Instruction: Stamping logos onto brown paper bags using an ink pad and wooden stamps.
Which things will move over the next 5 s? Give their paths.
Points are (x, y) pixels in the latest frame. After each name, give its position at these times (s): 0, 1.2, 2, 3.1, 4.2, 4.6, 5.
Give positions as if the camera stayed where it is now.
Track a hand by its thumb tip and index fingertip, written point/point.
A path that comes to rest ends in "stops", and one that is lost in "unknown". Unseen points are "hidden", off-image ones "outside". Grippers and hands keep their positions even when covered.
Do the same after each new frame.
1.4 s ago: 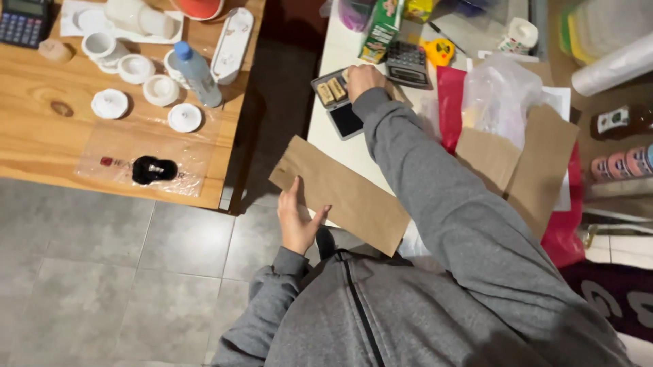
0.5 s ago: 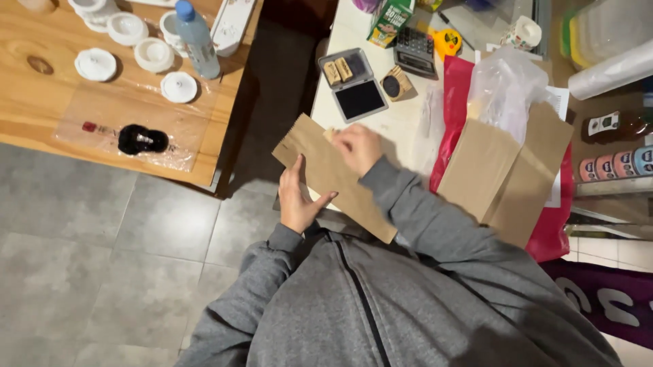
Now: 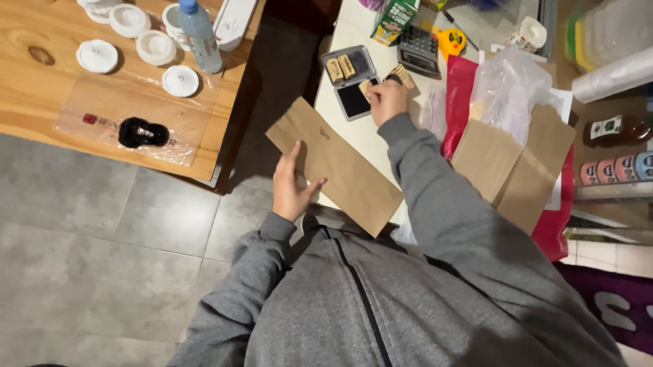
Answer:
small wooden stamp: (365, 88) (351, 44) stops
small wooden stamp: (346, 66) (346, 66) (361, 82) (363, 79) (350, 58) (341, 52) (341, 52)
small wooden stamp: (334, 70) (334, 70) (334, 70) (334, 70) (334, 70) (328, 58) (361, 86)
left hand: (327, 181)/(298, 140) (319, 170)/(294, 135) (323, 171)/(294, 134) (334, 185)/(287, 128) (334, 186)/(287, 129) stops
right hand: (367, 95)/(368, 92) (356, 50)/(354, 46) (356, 89)/(361, 93) (361, 91)/(361, 87) (352, 68)/(356, 66) (325, 67)/(333, 58) (361, 96)/(364, 92)

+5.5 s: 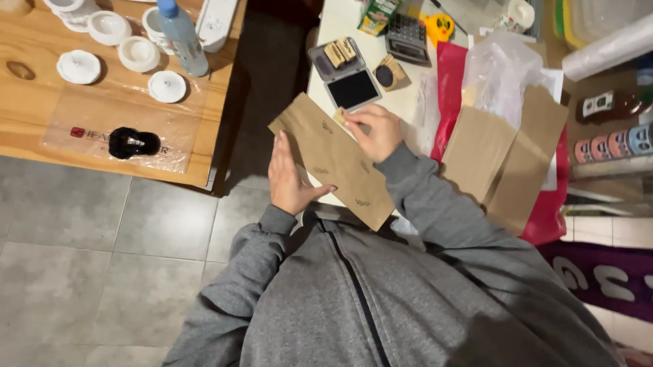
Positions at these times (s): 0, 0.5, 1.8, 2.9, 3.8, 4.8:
small wooden stamp: (341, 116) (336, 144) (329, 63) stops
large wooden stamp with round logo: (390, 73) (390, 73) (390, 72) (350, 88) (380, 94) (380, 94)
left hand: (336, 191)/(283, 132) (334, 185)/(282, 129) (335, 185)/(278, 126) (334, 189)/(282, 131) (335, 200)/(297, 188) (385, 231)/(363, 224)
right hand: (346, 125)/(347, 118) (342, 152)/(341, 147) (399, 66)/(401, 67) (341, 99)/(349, 87) (566, 305)/(571, 303) outside

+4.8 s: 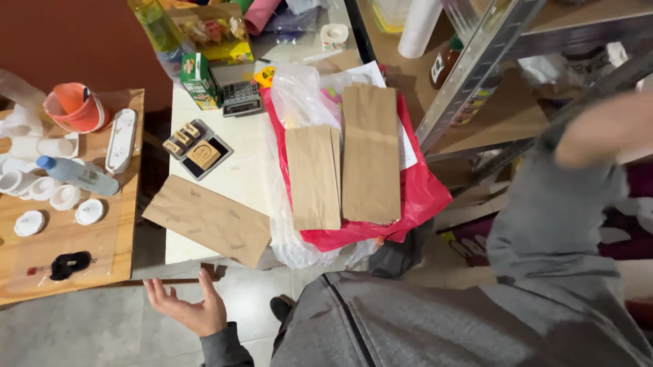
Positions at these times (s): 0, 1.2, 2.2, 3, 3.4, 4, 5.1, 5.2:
brown paper bag: (208, 219) (208, 219) (208, 219) (122, 260) (51, 341) outside outside outside
large wooden stamp with round logo: (203, 155) (172, 158) (194, 217) (223, 139) (243, 133) hidden hidden hidden
left hand: (203, 273)/(156, 278) (192, 277)/(167, 255) (229, 271)/(242, 264) (129, 305)/(129, 299) outside outside outside outside
right hand: (647, 85)/outside (170, 165)/(173, 150) (199, 233)/(194, 216) (231, 125)/(232, 129) (246, 121)/(247, 117) outside outside outside

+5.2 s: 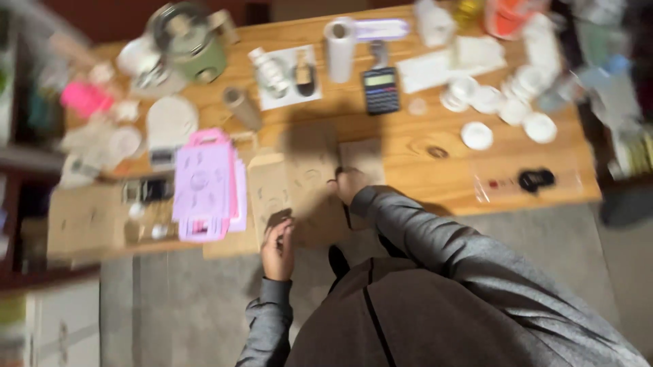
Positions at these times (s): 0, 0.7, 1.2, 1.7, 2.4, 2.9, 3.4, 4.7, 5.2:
brown paper bag: (312, 181) (331, 144) hidden hidden hidden hidden hidden hidden hidden
left hand: (291, 229)/(293, 220) (467, 231)/(474, 227) outside outside outside outside outside outside outside
right hand: (330, 180)/(341, 184) (540, 298)/(536, 320) (640, 311)/(631, 324) outside outside outside outside outside outside

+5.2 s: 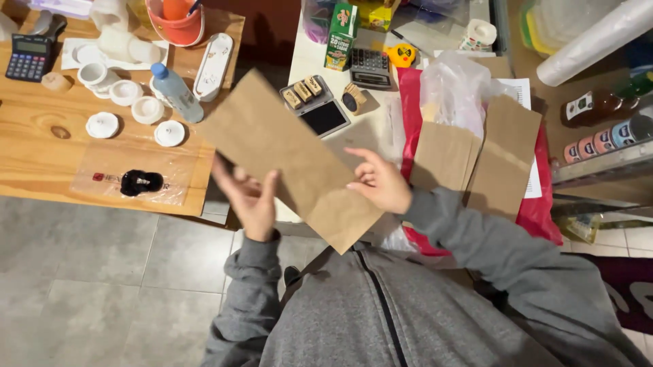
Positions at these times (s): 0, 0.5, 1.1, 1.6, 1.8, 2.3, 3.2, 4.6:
brown paper bag: (291, 160) (297, 187) (298, 186) (296, 186) (294, 188) (292, 179) (297, 180) (294, 184)
small wooden stamp: (313, 86) (313, 86) (313, 86) (313, 86) (313, 86) (313, 86) (313, 86) (280, 180)
small wooden stamp: (292, 98) (288, 100) (318, 114) (293, 143) (291, 158) (319, 113) (291, 115) (279, 97)
left hand: (274, 173)/(210, 159) (288, 203)/(256, 175) (296, 207)/(265, 170) (296, 206)/(261, 163) (299, 207)/(265, 165) (290, 198)/(258, 156) (292, 198)/(266, 159) (300, 208)/(250, 156)
right hand: (349, 189)/(352, 149) (294, 101)/(293, 94) (320, 123)/(320, 115) (299, 152)/(302, 153) (294, 168)/(292, 164) (321, 119)/(323, 118) (296, 122)/(298, 118) (295, 191)/(294, 188)

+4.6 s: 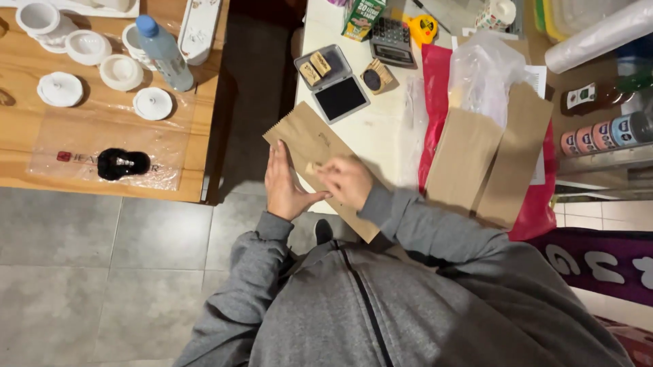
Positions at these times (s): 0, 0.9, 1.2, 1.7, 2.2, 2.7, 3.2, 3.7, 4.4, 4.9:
brown paper bag: (322, 171) (323, 163) (317, 163) (323, 168) (325, 167) (322, 167) (319, 165) (327, 170) outside outside
small wooden stamp: (313, 168) (360, 139) (356, 159) (336, 54) (341, 68) stops
large wooden stamp with round logo: (377, 76) (377, 76) (377, 76) (377, 76) (372, 77) (347, 95) (342, 163) (336, 162) (380, 84) hidden
left hand: (331, 198)/(277, 139) (329, 192)/(268, 144) (330, 193)/(269, 143) (329, 193)/(268, 145) (330, 192)/(269, 144) (333, 193)/(272, 144) (288, 167)/(246, 150) (292, 163)/(287, 166) outside outside
right hand: (324, 179)/(322, 175) (358, 151)/(361, 147) (354, 170)/(353, 168) (344, 64)/(346, 63) (371, 78)/(377, 73) (337, 106)/(346, 92) (335, 174)/(339, 157) (334, 173)/(340, 151) (389, 58)/(396, 59) (100, 302)/(68, 304)

